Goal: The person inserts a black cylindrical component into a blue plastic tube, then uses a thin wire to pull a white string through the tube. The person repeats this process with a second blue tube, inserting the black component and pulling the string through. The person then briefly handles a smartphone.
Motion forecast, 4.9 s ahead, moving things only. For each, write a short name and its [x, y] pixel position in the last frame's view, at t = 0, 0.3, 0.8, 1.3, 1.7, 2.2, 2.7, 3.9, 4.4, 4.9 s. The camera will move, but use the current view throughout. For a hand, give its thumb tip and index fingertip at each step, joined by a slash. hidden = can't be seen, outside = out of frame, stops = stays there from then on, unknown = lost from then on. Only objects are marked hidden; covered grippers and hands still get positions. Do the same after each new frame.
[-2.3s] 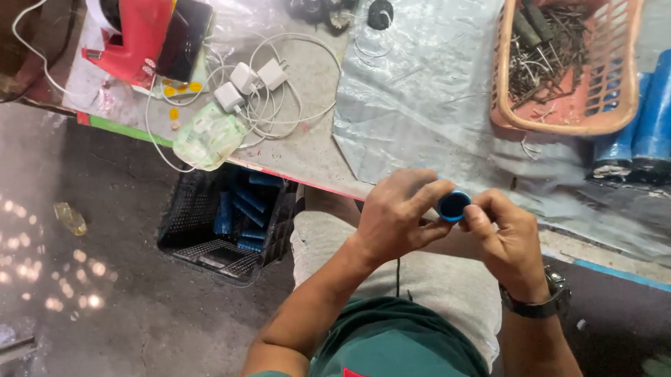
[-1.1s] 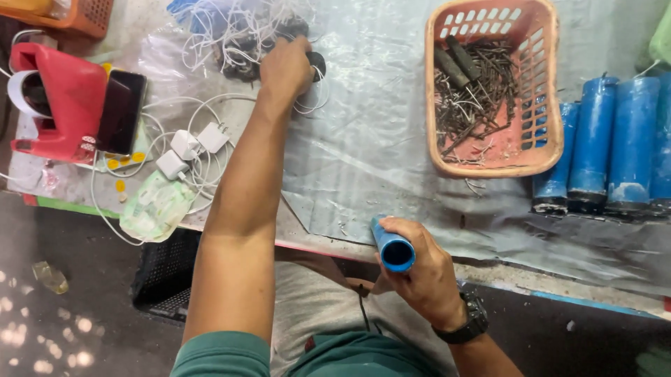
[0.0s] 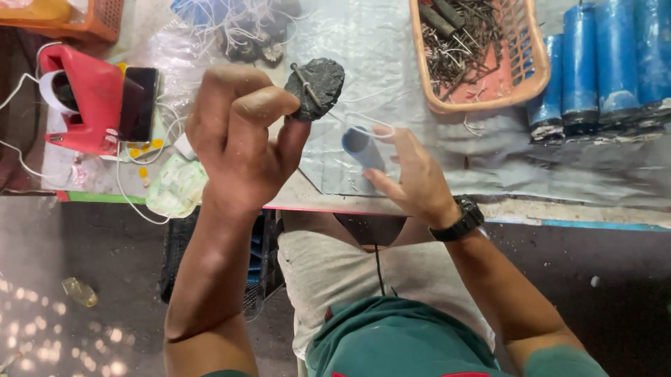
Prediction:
blue plastic tube: [364, 150] [364, 150] [368, 149] [357, 152] [350, 154] [340, 159] stops
black round cap with white string: [316, 88] [326, 107] [296, 139] [304, 148] [294, 152] [291, 155] [315, 159] [243, 200] [218, 202] [200, 214]
left hand: [301, 100]/[289, 100] [308, 104]/[301, 115] [293, 136]/[276, 147] [305, 140]/[289, 152] [297, 139]/[280, 157] [306, 141]/[282, 159] [309, 141]/[308, 165] [298, 195]/[256, 190] [280, 188]/[231, 191] [271, 195]/[220, 198]
right hand: [365, 170]/[373, 132] [355, 169]/[370, 119] [360, 162]/[363, 132] [352, 160]/[351, 132] [349, 163]/[351, 130] [365, 161]/[369, 112] [383, 169]/[379, 151] [390, 149]/[381, 153] [353, 129]/[358, 132] [350, 127]/[354, 133]

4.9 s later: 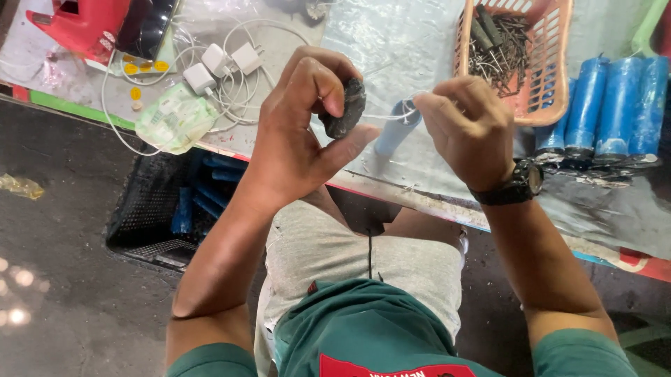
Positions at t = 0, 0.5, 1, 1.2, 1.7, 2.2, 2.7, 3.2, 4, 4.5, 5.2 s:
blue plastic tube: [397, 127] [397, 127] [397, 127] [397, 127] [397, 127] [397, 127] [397, 127] [397, 127] [397, 127] [397, 127] [413, 121]
black round cap with white string: [346, 108] [368, 125] [366, 121] [369, 121] [371, 126] [364, 120] [374, 124] [384, 133] [389, 118] [392, 121] [397, 136]
left hand: [377, 124]/[331, 110] [394, 146]/[356, 127] [394, 137]/[354, 124] [397, 137]/[358, 124] [392, 142]/[359, 127] [386, 133]/[355, 121] [395, 138]/[370, 123] [404, 146]/[380, 129] [407, 126]/[385, 116] [405, 130]/[387, 118] [410, 152]/[394, 134]
right hand: [419, 93]/[423, 100] [417, 118]/[419, 120] [395, 143]/[408, 130] [391, 146]/[418, 138] [391, 144]/[395, 125] [415, 124]/[411, 108] [397, 135]/[401, 131] [400, 146]/[406, 132] [412, 131]/[410, 124] [398, 147]/[401, 136] [415, 136]/[418, 136]

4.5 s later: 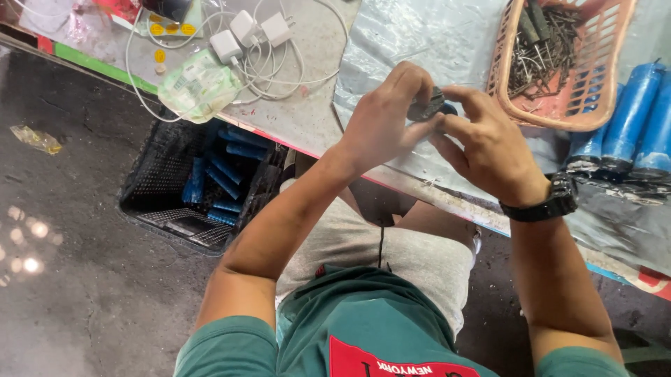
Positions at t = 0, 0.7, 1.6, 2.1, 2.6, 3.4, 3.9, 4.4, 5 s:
blue plastic tube: [446, 110] [474, 101] [496, 98] [501, 87] [487, 83] [565, 107] [577, 109] [552, 122] [507, 137]
black round cap with white string: [428, 105] [432, 121] [449, 102] [453, 97] [450, 94] [548, 81] [636, 92] [563, 109] hidden
left hand: [440, 116]/[424, 101] [443, 140]/[429, 119] [457, 125]/[450, 104] [457, 121]/[467, 72] [460, 117]/[462, 70] [502, 164]/[509, 134] [511, 172]/[510, 121] [508, 160]/[501, 154] [521, 115]/[515, 116]
right hand: [430, 133]/[435, 122] [449, 125]/[453, 124] [439, 123]/[479, 90] [447, 119]/[488, 85] [441, 116]/[458, 92] [573, 104]/[533, 88] [625, 119]/[602, 90] [569, 129]/[548, 109] [487, 139]/[474, 131]

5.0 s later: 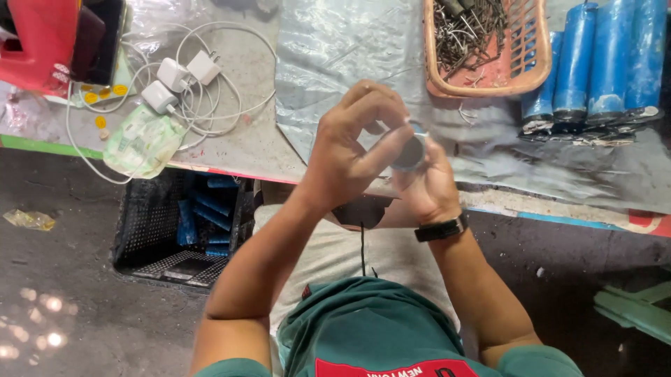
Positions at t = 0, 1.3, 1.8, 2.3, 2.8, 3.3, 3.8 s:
blue plastic tube: [409, 149] [492, 116] [499, 126] [477, 120] [423, 143] [425, 152] [428, 153]
black round cap with white string: hidden [488, 93] [497, 100] [457, 101] hidden hidden hidden
thin dark metal nail: hidden hidden hidden [503, 23] [430, 140] stops
left hand: [407, 129]/[403, 131] [509, 56]/[511, 49] [479, 54]/[476, 60] [481, 45]/[507, 15] [412, 145]/[420, 147] [415, 153]/[423, 157] [416, 149]/[427, 154]
right hand: [422, 135]/[408, 129] [515, 128]/[508, 130] [513, 147]/[510, 148] [508, 128]/[505, 129] [447, 130]/[454, 139] [444, 138]/[452, 147] [446, 138]/[453, 145]

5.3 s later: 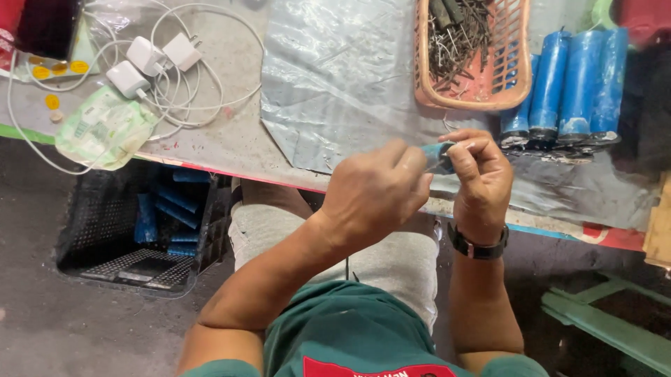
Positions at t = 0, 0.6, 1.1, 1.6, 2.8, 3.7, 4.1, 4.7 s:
blue plastic tube: [433, 158] [436, 162] [432, 165] [421, 168] [421, 155] [418, 153] [411, 150] [417, 163]
left hand: [422, 172]/[408, 175] [422, 160]/[419, 163] [415, 155]/[412, 154] [415, 164]/[403, 180] [395, 161]/[406, 183] [395, 153]/[412, 181] [402, 155]/[390, 178] [415, 158]/[397, 180]
right hand: [454, 147]/[457, 161] [458, 151]/[455, 160] [450, 155]/[446, 162] [430, 160]/[428, 161] [423, 168]/[438, 139] [411, 157]/[421, 150] [423, 141]/[426, 150] [442, 139]/[440, 152]

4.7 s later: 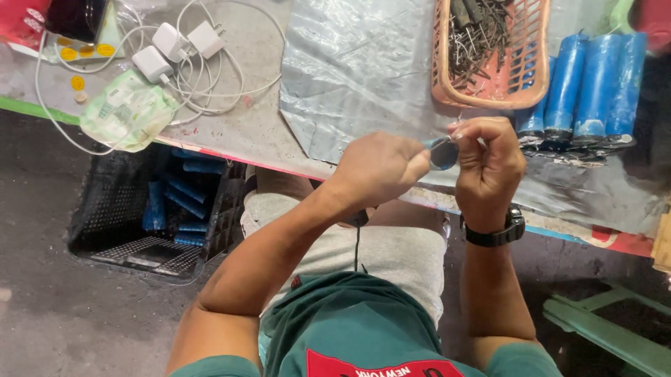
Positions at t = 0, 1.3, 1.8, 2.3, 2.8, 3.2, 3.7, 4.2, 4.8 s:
blue plastic tube: [437, 153] [439, 153] [425, 151] [426, 146] [423, 145] [423, 149] [422, 151] [423, 150] [493, 149]
left hand: [436, 147]/[414, 171] [433, 153]/[413, 168] [431, 177]/[407, 184] [431, 177]/[409, 186] [430, 179]/[407, 189] [425, 176]/[404, 187] [424, 178]/[401, 190] [429, 183]/[406, 193] [408, 193]/[398, 129]
right hand: [464, 129]/[461, 142] [447, 167]/[481, 122] [426, 163]/[445, 137] [442, 162]/[439, 152] [451, 146]/[446, 150] [425, 170]/[440, 146] [425, 172]/[434, 155] [421, 164]/[434, 147] [550, 157]/[580, 136]

